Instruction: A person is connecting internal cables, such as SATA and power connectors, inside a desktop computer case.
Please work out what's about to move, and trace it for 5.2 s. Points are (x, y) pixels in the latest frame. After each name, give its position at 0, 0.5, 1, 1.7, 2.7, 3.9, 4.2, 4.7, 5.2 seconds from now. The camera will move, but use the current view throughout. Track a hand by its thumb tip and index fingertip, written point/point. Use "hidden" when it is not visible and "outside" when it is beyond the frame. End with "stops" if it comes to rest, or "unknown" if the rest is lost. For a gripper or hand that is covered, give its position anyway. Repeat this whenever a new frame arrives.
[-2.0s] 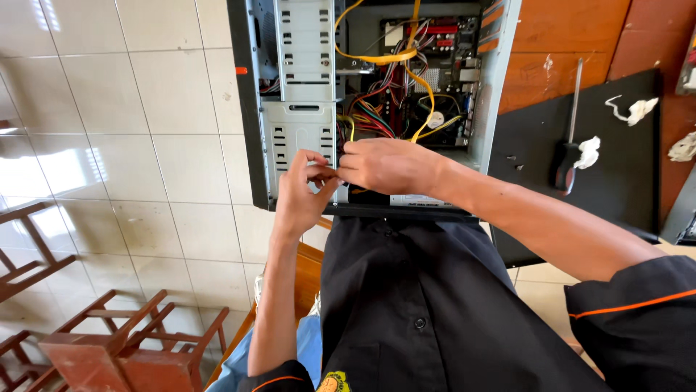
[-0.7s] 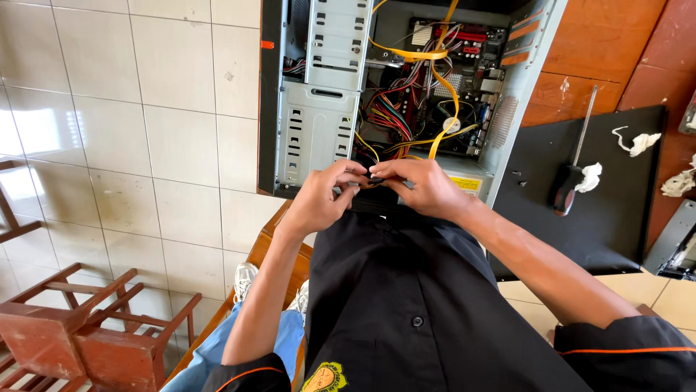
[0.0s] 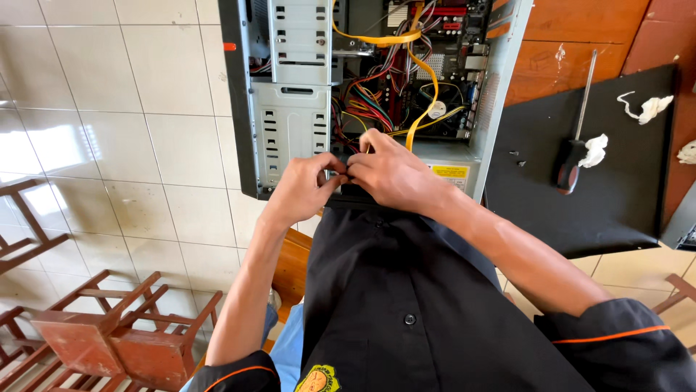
left hand: (344, 179)/(345, 175) (314, 165)/(320, 162) (252, 153)/(251, 151) (234, 148)/(224, 141) (233, 148)/(223, 140) (237, 150)/(238, 143) (240, 150)/(242, 144) (239, 148)/(240, 144) (236, 151)/(248, 154)
right hand: (344, 178)/(356, 174) (355, 176)/(367, 181) (355, 177)/(363, 178) (357, 175)/(344, 145) (355, 182)/(354, 169) (359, 202)/(352, 177) (361, 202)/(350, 177) (361, 201)/(350, 180) (363, 209)/(355, 184)

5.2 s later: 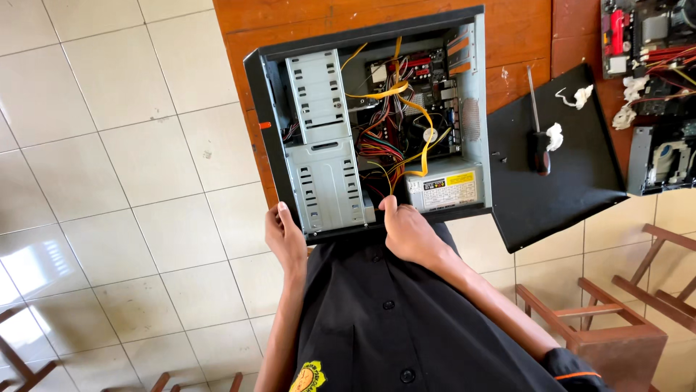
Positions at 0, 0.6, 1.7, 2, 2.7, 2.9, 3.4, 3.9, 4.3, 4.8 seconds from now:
left hand: (281, 206)/(287, 207) (287, 226)/(299, 225) (287, 224)/(297, 222) (287, 225)/(297, 221) (281, 232)/(291, 232) (284, 229)/(296, 230) (288, 227)/(296, 223) (287, 229)/(297, 223) (287, 217)/(294, 212) (364, 183)/(373, 175)
right hand: (396, 228)/(384, 209) (396, 229)/(381, 208) (393, 229)/(379, 208) (403, 227)/(387, 204) (388, 209)/(398, 216) (388, 212)/(396, 219) (383, 208)/(395, 215) (386, 210)/(392, 215) (383, 208)/(391, 212) (415, 176)/(424, 169)

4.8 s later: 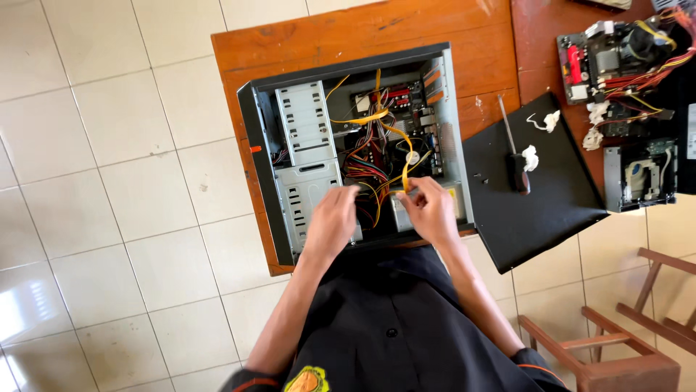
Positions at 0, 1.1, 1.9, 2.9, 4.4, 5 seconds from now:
multicolored power cable bundle: (364, 171) (380, 176) (371, 173) (374, 177) (384, 176) (380, 178)
thin twisted front-panel wires: (375, 133) (375, 133) (375, 133) (375, 133) (373, 130) (392, 118)
left hand: (350, 199)/(358, 191) (363, 189)/(355, 195) (361, 135)/(359, 119) (371, 164)/(379, 168) (366, 158)/(370, 153) (380, 148)/(375, 148)
right hand: (399, 192)/(407, 185) (407, 196)/(410, 190) (390, 188)/(387, 182) (395, 183)/(395, 180) (387, 143)/(380, 134) (420, 113)/(406, 112)

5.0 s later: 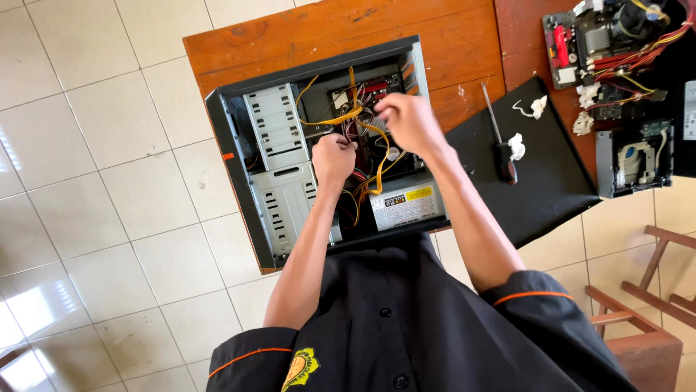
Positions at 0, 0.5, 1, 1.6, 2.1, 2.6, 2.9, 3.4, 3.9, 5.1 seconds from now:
multicolored power cable bundle: (358, 177) (354, 174) (354, 175) (356, 184) (358, 177) (339, 164) (331, 163) (318, 168) (334, 156) (334, 156)
yellow SATA cable: (386, 144) (386, 144) (386, 144) (386, 144) (386, 144) (386, 144) (386, 144) (386, 144) (348, 173) (337, 73)
thin twisted front-panel wires: (364, 117) (352, 131) (353, 135) (355, 127) (355, 129) (352, 135) (349, 133) (357, 126) (363, 98) (361, 97)
left hand: (357, 146)/(352, 146) (349, 144)/(349, 144) (352, 144)/(350, 145) (341, 172)/(343, 181) (345, 176)/(346, 175) (351, 173)/(350, 169) (354, 171)/(351, 171) (344, 181)/(343, 179) (377, 132)/(381, 122) (352, 139)/(353, 132)
right hand: (391, 111)/(376, 110) (372, 162)/(366, 147) (356, 153)/(354, 145) (374, 138)/(370, 133) (370, 146)/(366, 142) (358, 153)/(356, 151) (353, 151)/(353, 150) (362, 139)/(364, 136) (369, 146)/(370, 143) (370, 151)/(372, 148)

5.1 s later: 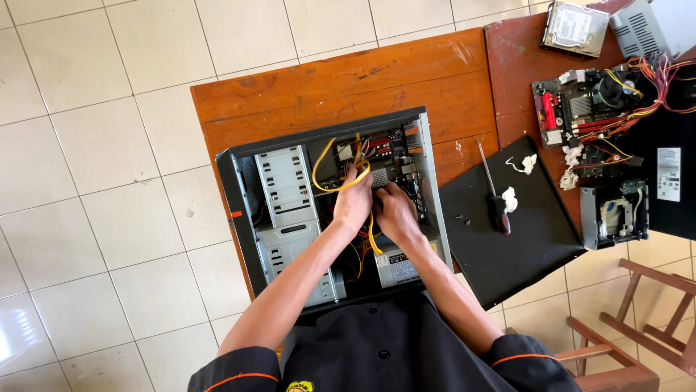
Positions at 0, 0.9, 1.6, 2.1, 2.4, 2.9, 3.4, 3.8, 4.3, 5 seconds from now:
multicolored power cable bundle: (362, 235) (362, 235) (362, 235) (337, 208) (337, 210) (341, 209) (335, 219) (330, 216) (330, 220) (335, 230)
yellow SATA cable: (367, 170) (368, 173) (368, 175) (371, 191) stops
thin twisted front-panel wires: (367, 152) (369, 154) (379, 180) (376, 180) stops
left hand: (359, 194)/(358, 187) (364, 195)/(364, 185) (361, 210)/(370, 183) (364, 233)/(360, 204) (376, 224)/(353, 204) (366, 207)/(354, 195) (365, 221)/(359, 208) (355, 216)/(348, 193) (364, 217)/(358, 203) (356, 196)/(353, 203)
right hand: (375, 205)/(377, 202) (375, 206)/(375, 202) (378, 185)/(379, 176) (377, 185)/(380, 176) (379, 186)/(374, 179) (378, 184)/(384, 166) (381, 189)/(380, 178) (376, 188)/(376, 178) (374, 186)/(376, 180) (374, 181)/(375, 175)

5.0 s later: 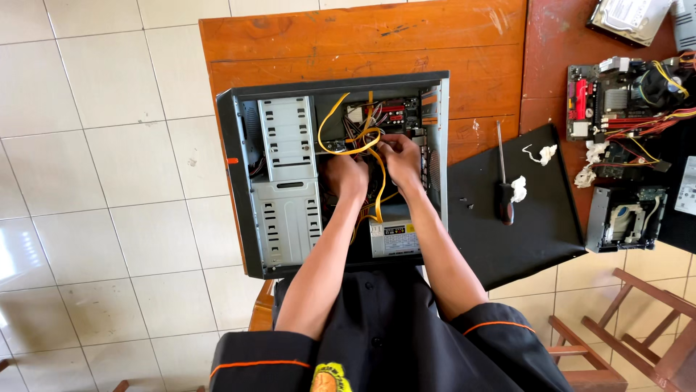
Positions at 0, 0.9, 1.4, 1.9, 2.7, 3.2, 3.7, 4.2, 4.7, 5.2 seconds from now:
multicolored power cable bundle: (331, 183) (330, 187) (361, 201) (362, 199) (359, 196) (347, 188) stops
thin twisted front-panel wires: (378, 139) (380, 139) (380, 142) (381, 140) (381, 141) (382, 146) (383, 149) stops
left hand: (359, 157)/(355, 164) (357, 164)/(352, 160) (357, 163)/(350, 155) (355, 169)/(355, 159) (352, 173)/(352, 159) (337, 215)/(339, 226) (344, 220)/(348, 216) (343, 233)/(340, 242) (348, 233)/(345, 239) (353, 234)/(352, 241)
right hand: (381, 143)/(383, 138) (384, 149)/(386, 138) (384, 150)/(386, 139) (386, 150)/(387, 140) (386, 149)/(387, 140) (376, 162)/(380, 156) (375, 164)/(379, 159) stops

